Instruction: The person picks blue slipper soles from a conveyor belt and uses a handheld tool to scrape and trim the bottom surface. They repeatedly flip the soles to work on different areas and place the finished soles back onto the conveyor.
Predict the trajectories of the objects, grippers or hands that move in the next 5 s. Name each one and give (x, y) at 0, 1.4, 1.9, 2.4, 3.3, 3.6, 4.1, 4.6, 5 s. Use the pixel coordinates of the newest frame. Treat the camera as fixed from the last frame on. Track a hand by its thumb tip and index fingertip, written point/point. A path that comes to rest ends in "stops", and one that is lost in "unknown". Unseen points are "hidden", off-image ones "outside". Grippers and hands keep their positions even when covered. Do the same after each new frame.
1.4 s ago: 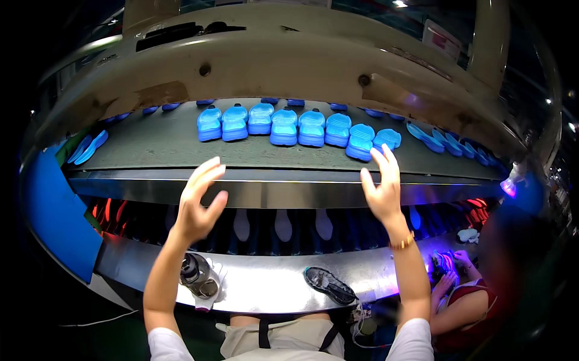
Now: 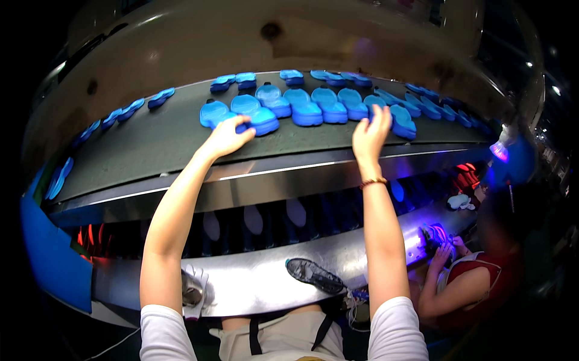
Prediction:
blue slipper sole: (254, 114) (238, 319) (239, 319) (237, 319) (232, 311) (232, 312) (238, 320) (256, 300) (260, 292)
left hand: (251, 131)/(247, 121) (243, 321)/(256, 317) (245, 320)/(258, 316) (244, 315)/(257, 312) (243, 302)/(255, 299) (240, 302)/(253, 298) (244, 305)/(258, 303) (241, 282)/(269, 275) (249, 285)/(277, 279)
right hand: (366, 119)/(375, 105) (324, 267)/(323, 265) (323, 267)/(323, 264) (275, 290)/(272, 283) (228, 308)/(224, 302) (227, 307)/(224, 302) (251, 307)/(249, 303) (265, 309)/(264, 306) (273, 310)/(272, 307)

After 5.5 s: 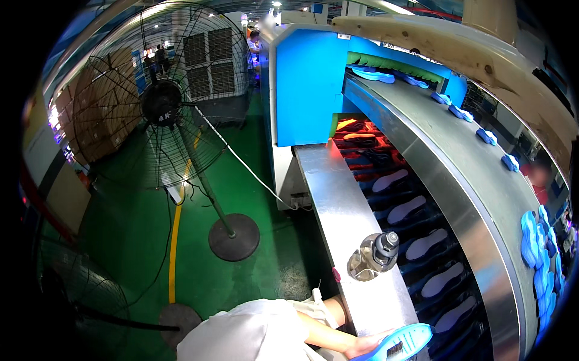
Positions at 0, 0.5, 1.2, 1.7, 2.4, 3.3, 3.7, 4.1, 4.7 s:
blue slipper sole: (396, 345) (391, 345) (384, 349) (381, 348) (385, 346) (416, 326) (420, 315) (425, 313) outside
black-handled brush tool: hidden hidden outside (417, 352) outside outside outside outside outside
left hand: (393, 328)/(402, 351) (389, 331)/(397, 354) (388, 322)/(397, 352) (386, 319)/(395, 349) (390, 314)/(398, 352) (407, 298)/(429, 331) (408, 287)/(435, 319) (412, 284)/(441, 316) (412, 341)/(409, 353)
right hand: outside outside outside (417, 347)/(421, 343) outside outside outside outside outside

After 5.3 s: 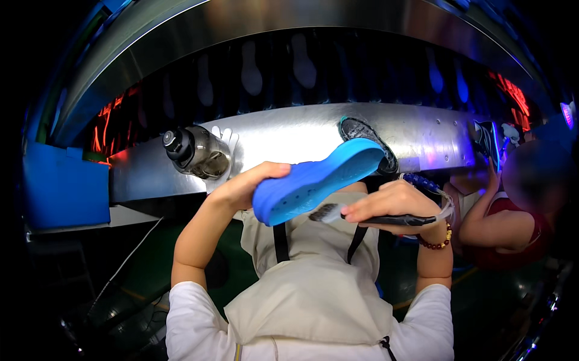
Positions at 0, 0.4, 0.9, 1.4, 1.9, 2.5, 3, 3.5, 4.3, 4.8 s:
blue slipper sole: (317, 180) (293, 161) (283, 157) (275, 151) (291, 120) (316, 103) (337, 173) (321, 183) (298, 148) (63, 93)
black-handled brush tool: (371, 218) (375, 212) (333, 237) (342, 197) (329, 204) (338, 206) (341, 231) (363, 205) (366, 178) (376, 152)
left hand: (287, 162)/(308, 172) (224, 133)/(273, 132) (233, 143)/(284, 129) (214, 137)/(269, 112) (245, 145)/(286, 125) (247, 137)/(289, 118) (301, 158)/(321, 164) (298, 170)/(308, 177) (236, 165)/(275, 153) (64, 78)/(77, 57)
right hand: (367, 223)/(355, 215) (365, 221)/(360, 204) (324, 233)/(319, 228) (336, 203)/(328, 192) (324, 213)/(319, 196) (337, 214)/(331, 203) (337, 235)/(325, 230) (356, 213)/(344, 202) (375, 180)/(363, 168) (384, 152)/(373, 142)

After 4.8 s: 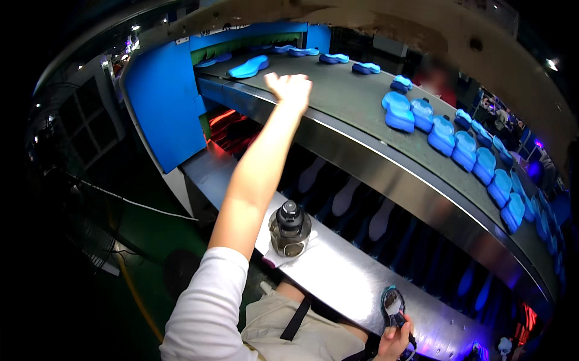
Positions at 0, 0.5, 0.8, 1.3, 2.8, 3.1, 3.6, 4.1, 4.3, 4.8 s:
blue slipper sole: (398, 111) (399, 113) (384, 152) (344, 297) (363, 275) (366, 265) (396, 276) (374, 318) (371, 315) (357, 303)
black-handled brush tool: (401, 322) (400, 327) (406, 325) (379, 317) (370, 335) (369, 339) (370, 341) (374, 343) (387, 343) (381, 354)
left hand: (275, 68)/(292, 67) (409, 132)/(401, 120) (367, 164)/(371, 151) (321, 268)/(357, 287) (331, 250)/(377, 270) (327, 238)/(378, 257) (355, 274)/(375, 279) (364, 301)/(363, 311) (361, 298)/(360, 309) (336, 253)/(349, 280)
right hand: (406, 325)/(404, 315) (404, 330)/(401, 320) (407, 332)/(413, 323) (378, 320)/(379, 310) (361, 338)/(364, 329) (360, 341)/(363, 333) (362, 346)/(365, 336) (366, 349)/(366, 339) (378, 347)/(378, 339) (372, 358)/(374, 348)

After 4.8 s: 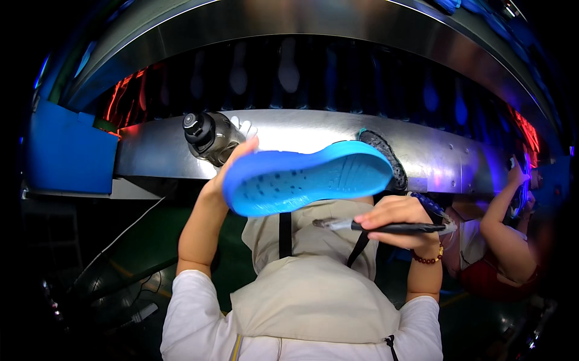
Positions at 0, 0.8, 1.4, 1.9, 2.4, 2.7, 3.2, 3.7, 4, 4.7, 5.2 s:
blue slipper sole: (308, 178) (294, 159) (311, 116) (328, 103) (355, 136) (351, 181) (333, 180) (320, 149) (143, 45) (93, 43) (93, 43)
black-handled brush tool: (380, 227) (345, 226) (359, 193) (357, 203) (357, 232) (371, 223) (393, 211) (374, 183) (404, 171) (404, 185) (408, 185)
left hand: (247, 135)/(286, 154) (244, 132)/(305, 120) (256, 129)/(311, 117) (277, 130)/(313, 119) (299, 123)/(332, 128) (330, 161)/(343, 176) (310, 164)/(329, 173) (275, 148)/(308, 145) (84, 98)/(104, 55) outside outside
right hand: (372, 237)/(366, 225) (329, 227)/(323, 217) (358, 203)/(356, 186) (352, 214)/(351, 199) (339, 235)/(332, 227) (362, 229)/(352, 222) (380, 220)/(372, 205) (361, 185)/(354, 171) (415, 169)/(404, 160) (409, 182)/(402, 176) (412, 183)/(405, 176)

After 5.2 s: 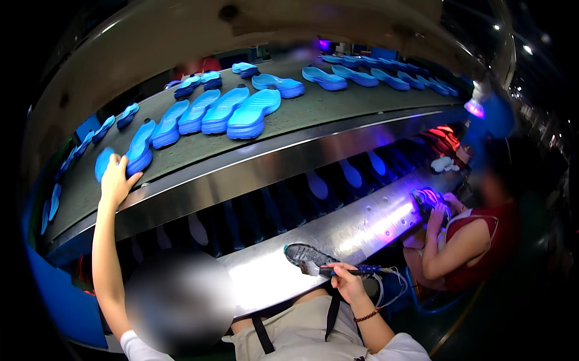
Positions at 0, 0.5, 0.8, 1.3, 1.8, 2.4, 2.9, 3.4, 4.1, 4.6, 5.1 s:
pair of blue slipper soles: (125, 154) (189, 282) (256, 281) (260, 278) stops
blue slipper sole: (169, 124) (169, 124) (169, 124) hidden hidden (209, 289) (268, 282) (243, 285) (245, 278) (218, 269) (222, 247)
black-handled brush tool: (335, 270) (363, 248) (356, 247) (355, 255) (362, 260) (337, 262) (285, 249) (290, 304) (289, 283) (304, 302) (284, 287)
left hand: (137, 175)/(125, 161) (153, 320)/(135, 316) (261, 307)/(246, 295) (179, 140)/(173, 135) (172, 149)/(167, 140) (189, 299)/(215, 270) (229, 273)/(274, 261) (208, 277)/(247, 265) (203, 283)/(246, 259) (176, 281)/(217, 247) (192, 282)/(237, 251)
right hand: (336, 267)/(329, 266) (375, 247)/(369, 245) (370, 248)/(362, 244) (368, 254)/(359, 250) (377, 258)/(367, 255) (342, 266)/(337, 254) (283, 249)/(277, 242) (283, 311)/(275, 304) (284, 292)/(276, 285) (300, 310)/(290, 304) (289, 290)/(279, 280)

